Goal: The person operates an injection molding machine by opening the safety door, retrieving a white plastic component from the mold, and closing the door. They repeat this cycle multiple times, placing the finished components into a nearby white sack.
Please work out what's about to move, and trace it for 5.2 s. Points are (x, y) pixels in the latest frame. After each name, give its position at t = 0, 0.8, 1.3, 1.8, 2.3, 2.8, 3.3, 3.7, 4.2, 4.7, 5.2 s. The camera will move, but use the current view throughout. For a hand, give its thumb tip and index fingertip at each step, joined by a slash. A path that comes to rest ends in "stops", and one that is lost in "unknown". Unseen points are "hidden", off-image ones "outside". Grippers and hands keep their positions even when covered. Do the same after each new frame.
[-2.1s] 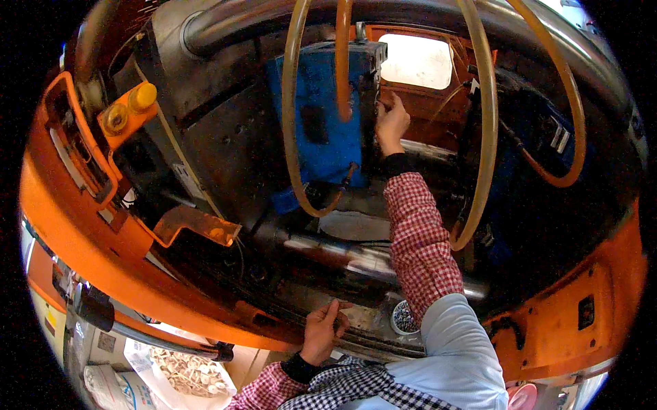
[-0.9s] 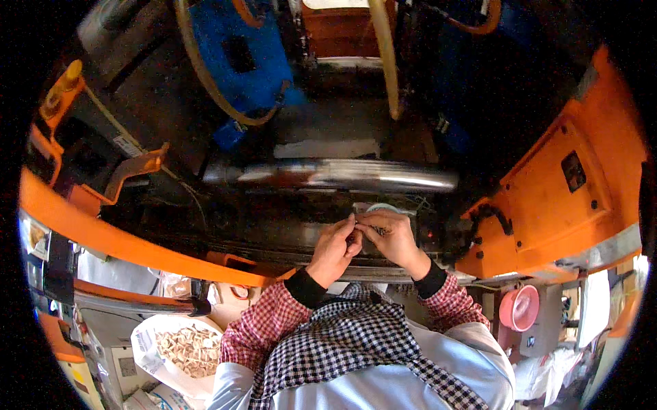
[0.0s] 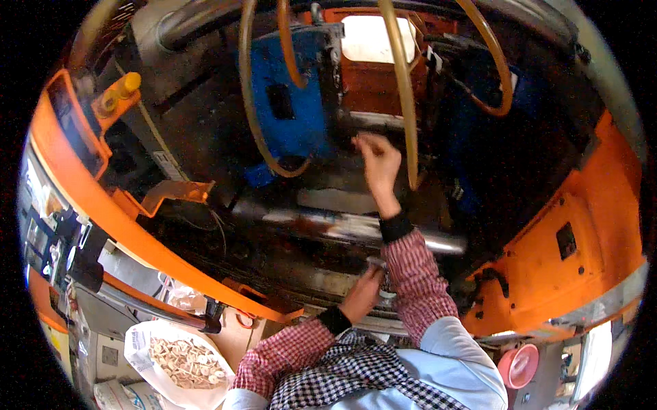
orange sliding safety door: (128, 236) (128, 236) (128, 236) (141, 132) (300, 205) (316, 281) (217, 270) stops
white plastic runner with discs: hidden hidden hidden hidden hidden hidden hidden hidden (189, 361) (181, 377) (189, 386)
white plastic disc with stem: hidden hidden hidden hidden hidden hidden hidden hidden hidden (158, 368) (168, 388)
white plastic disc with stem: hidden hidden hidden hidden hidden hidden hidden hidden hidden (174, 374) (180, 386)
left hand: (376, 286)/(383, 272) (331, 308)/(331, 299) (201, 329)/(162, 324) (231, 317)/(232, 310) (425, 380)/(431, 358) (528, 371)/(534, 350) (344, 361)/(341, 344) (243, 408)/(245, 408) (223, 403)/(223, 401) (186, 383)/(190, 381) (193, 389)/(198, 386)
right hand: (363, 144)/(363, 139) (346, 63)/(351, 54) (360, 75)/(371, 55) (331, 348)/(330, 332) (340, 355)/(338, 347) (345, 354)/(342, 347) (298, 368)/(293, 360) (236, 380)/(234, 377) (185, 358)/(190, 354) (183, 366)/(183, 361) (208, 384)/(206, 379)

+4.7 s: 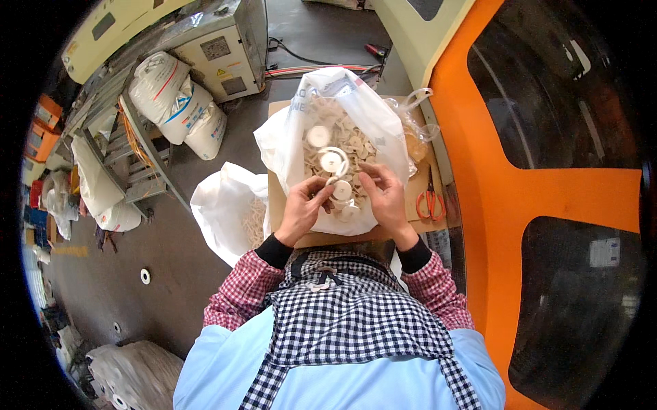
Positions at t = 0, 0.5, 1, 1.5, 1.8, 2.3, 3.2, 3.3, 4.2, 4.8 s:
white plastic runner with discs: (335, 174) (320, 186) (312, 183) (335, 181) (328, 183) (345, 196) (332, 175) (329, 178) (341, 193) (312, 191)
white plastic disc with stem: (342, 191) (332, 193) (322, 188) (331, 199) (336, 206) (357, 204) hidden hidden hidden hidden
white plastic disc with stem: (319, 135) (290, 158) (276, 165) (296, 156) (308, 152) (314, 152) (325, 152) (323, 154) (353, 173) hidden
white plastic disc with stem: (331, 162) (310, 174) (298, 174) (312, 174) (321, 174) (324, 174) (331, 175) (327, 178) (341, 194) (316, 193)
left hand: (333, 187)/(336, 189) (323, 195)/(328, 197) (314, 192)/(320, 191) (330, 202)/(332, 193) (327, 199)/(331, 200) (326, 205)/(333, 195) (321, 197)/(325, 187) (318, 198)/(320, 189) (321, 205)/(323, 197) (314, 190)/(325, 194)
right hand: (362, 176)/(360, 169) (350, 214)/(348, 205) (346, 215)/(347, 192) (345, 165)/(350, 172) (343, 209)/(336, 194) (338, 191)/(333, 198) (346, 166)/(349, 165) (355, 154)/(351, 146) (354, 178)/(352, 165) (346, 202)/(348, 192)

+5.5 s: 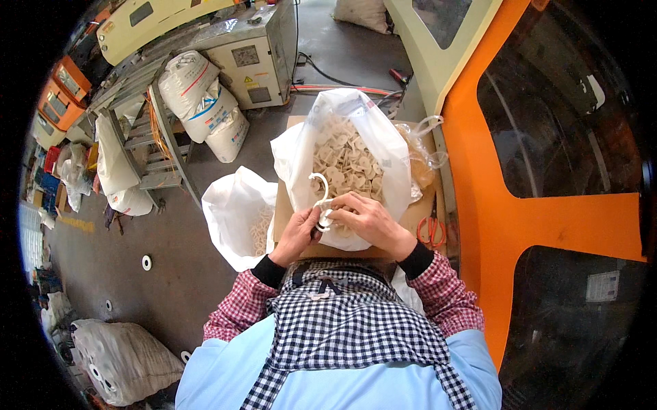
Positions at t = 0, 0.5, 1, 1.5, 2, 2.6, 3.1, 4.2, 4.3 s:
orange sliding safety door: (539, 241) (539, 241) (539, 241) (539, 241) (539, 241) (539, 241) (597, 358) (569, 207) (567, 204)
white plastic runner with discs: (322, 200) (316, 204) (289, 213) (332, 230) hidden hidden hidden hidden hidden
left hand: (318, 207)/(327, 218) (319, 208)/(323, 220) (288, 212)/(298, 222) (305, 237)/(308, 231) (242, 245)/(231, 241) (448, 360)/(472, 352) outside (519, 285)/(517, 272) (521, 278)/(519, 265)
right hand: (341, 219)/(334, 212) (340, 224)/(338, 231) (325, 210)/(322, 197) (356, 202)/(350, 213) (369, 200)/(366, 201) (406, 289)/(405, 282) (426, 339)/(430, 331) (491, 351)/(495, 346) (492, 350)/(497, 344)

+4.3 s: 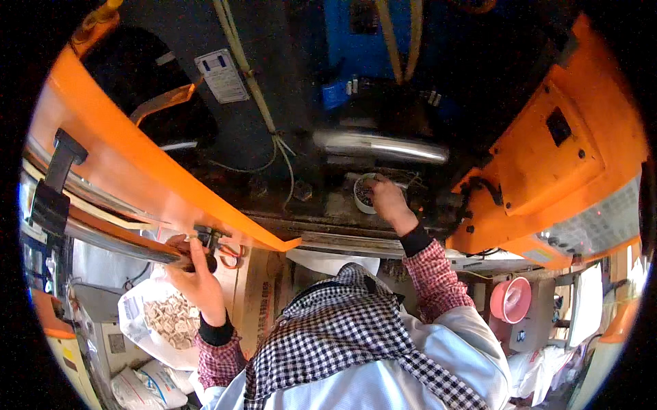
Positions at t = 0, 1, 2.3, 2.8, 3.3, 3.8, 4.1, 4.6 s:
orange sliding safety door: (133, 182) (80, 144) stops
white plastic runner with discs: hidden hidden (337, 13) (337, 13) (309, 22) (314, 131) (224, 310) (212, 324)
handful of small metal inserts: (372, 189) (362, 201) (369, 191) (318, 223) (279, 281) (271, 281) (266, 281) (258, 282)
left hand: (190, 241)/(184, 237) (344, 187)/(364, 189) (363, 192)/(368, 194) (323, 221)/(324, 217) (275, 271)/(284, 270) (275, 269)/(286, 281) (266, 297)/(272, 296) (249, 274)/(262, 279)
right hand: (372, 193)/(367, 185) (373, 196)/(368, 188) (375, 191)/(375, 189) (338, 73)/(337, 73) (334, 9)/(334, 13) (357, 115)/(355, 113) (240, 295)/(236, 288) (260, 278)/(260, 271)

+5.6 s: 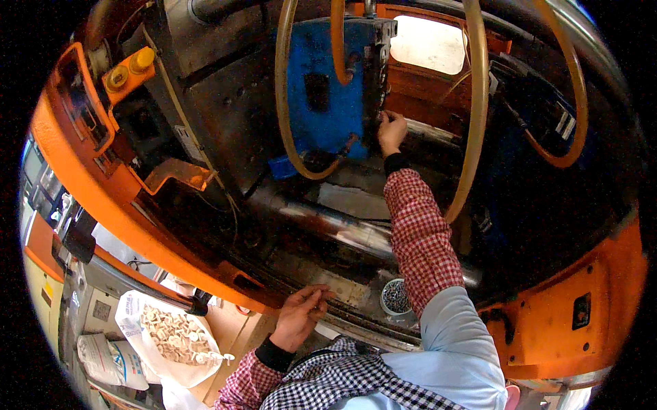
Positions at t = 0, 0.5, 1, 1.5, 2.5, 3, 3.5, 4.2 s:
handful of small metal inserts: (320, 299) (316, 299) (330, 256) (322, 246) (316, 292) (316, 284) (330, 259) (317, 282)
left hand: (316, 293)/(325, 289) (317, 287)/(323, 291) (323, 249)/(331, 259) (318, 239)/(325, 246) (312, 281)/(323, 279) (311, 273)/(323, 274) (323, 248)/(331, 261) (313, 262)/(327, 270)
right hand: (384, 112)/(387, 114) (385, 126)/(385, 116) (336, 256)/(339, 245) (329, 244)/(329, 237) (388, 94)/(392, 94) (396, 119)/(392, 109) (335, 260)/(334, 252) (395, 84)/(399, 84)

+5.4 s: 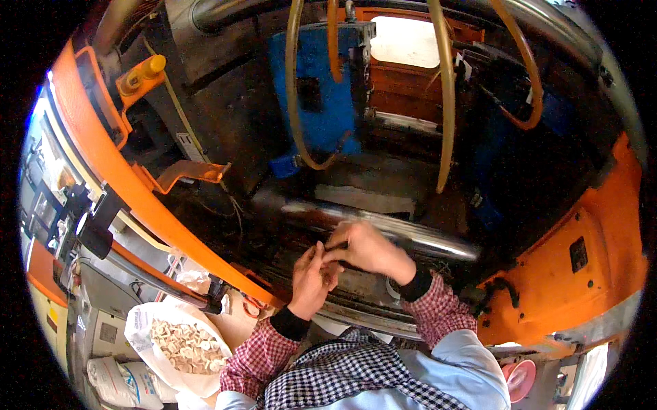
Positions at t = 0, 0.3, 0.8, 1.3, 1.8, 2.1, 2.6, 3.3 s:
left hand: (316, 243)/(329, 253) (322, 240)/(338, 250) (314, 255)/(336, 263) (307, 268)/(326, 277) (318, 271)/(336, 283) (315, 277)/(332, 289) (301, 290)/(317, 298) (201, 283)/(208, 285)
right hand: (332, 246)/(336, 240) (336, 258)/(337, 251) (380, 89)/(381, 88) (372, 62)/(374, 56) (382, 85)/(376, 71) (377, 93)/(370, 80) (371, 109)/(367, 97) (370, 128)/(369, 124)

